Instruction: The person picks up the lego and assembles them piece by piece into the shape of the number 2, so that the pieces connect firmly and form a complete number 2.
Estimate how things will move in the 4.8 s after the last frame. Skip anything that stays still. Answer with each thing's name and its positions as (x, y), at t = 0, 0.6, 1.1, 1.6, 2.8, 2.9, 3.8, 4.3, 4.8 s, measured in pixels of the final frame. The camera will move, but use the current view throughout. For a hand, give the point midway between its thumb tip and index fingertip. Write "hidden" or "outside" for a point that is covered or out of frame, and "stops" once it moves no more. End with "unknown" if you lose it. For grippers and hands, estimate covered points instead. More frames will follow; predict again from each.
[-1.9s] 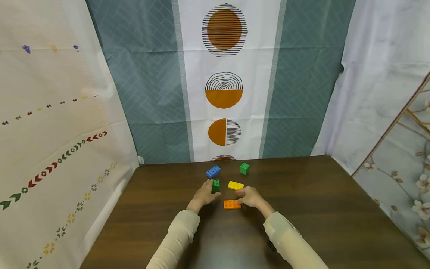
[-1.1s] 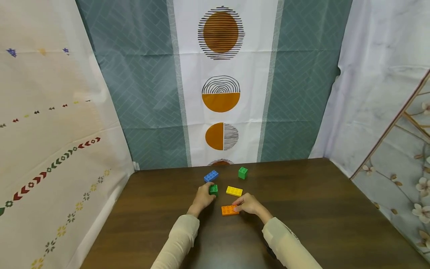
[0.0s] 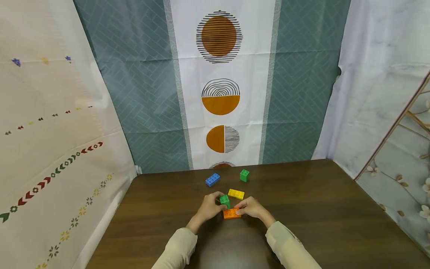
green square lego brick: (224, 202) (226, 206) (227, 207) (226, 206) (227, 207) stops
left hand: (224, 202) (226, 207) (227, 208) (227, 208) (228, 210) (227, 210) (226, 211) (227, 211) (226, 205)

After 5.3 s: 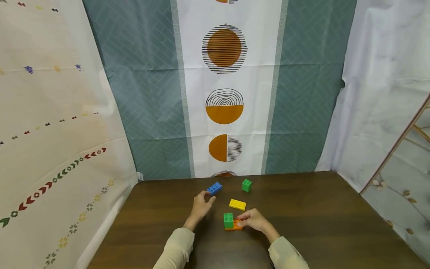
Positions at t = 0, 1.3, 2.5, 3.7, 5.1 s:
blue rectangular lego brick: (214, 188) (214, 189) (213, 192) (227, 200) (233, 214)
left hand: (211, 196) (210, 191) (209, 191) (223, 201) (229, 213)

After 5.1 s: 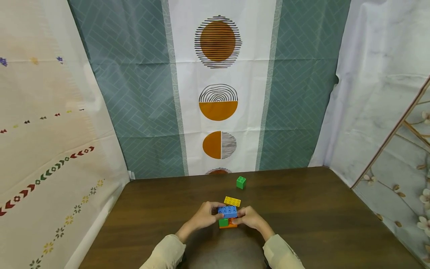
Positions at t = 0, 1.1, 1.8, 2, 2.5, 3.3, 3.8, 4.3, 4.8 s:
right hand: (231, 222) (230, 222) (230, 221) (231, 221) (230, 221) (241, 208) (249, 193) (242, 184) (240, 185)

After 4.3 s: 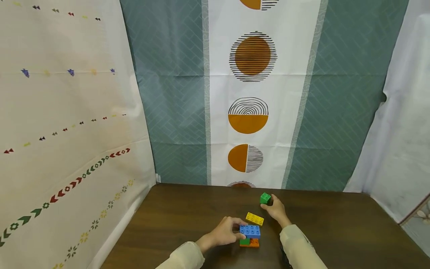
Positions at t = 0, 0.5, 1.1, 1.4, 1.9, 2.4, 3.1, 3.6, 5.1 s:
green square lego brick: (265, 199) (265, 199) (268, 200) (264, 205) (260, 212) (256, 223) (256, 226) stops
right hand: (266, 200) (264, 201) (267, 202) (263, 206) (257, 213) (253, 223) (253, 227) stops

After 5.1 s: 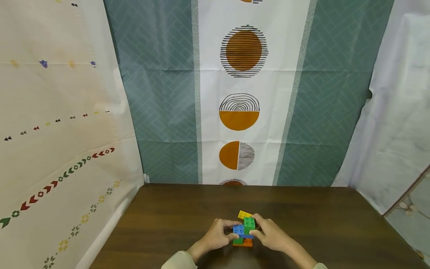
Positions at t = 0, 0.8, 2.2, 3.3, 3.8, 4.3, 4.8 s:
yellow flat lego plate: (245, 215) (245, 215) (245, 215) (245, 215) (248, 214) (249, 214) (254, 213)
right hand: (246, 227) (247, 227) (254, 229) (254, 214) (250, 215) (251, 217) (255, 217)

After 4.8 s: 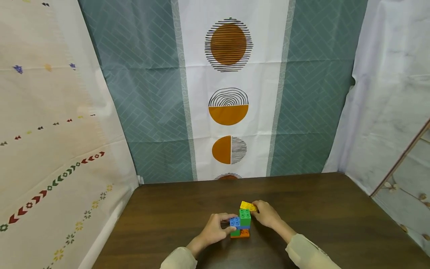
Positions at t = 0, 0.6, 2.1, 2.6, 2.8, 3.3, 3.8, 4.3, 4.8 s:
yellow flat lego plate: (249, 206) (248, 197) (239, 213) stops
right hand: (250, 209) (249, 200) (241, 213) stops

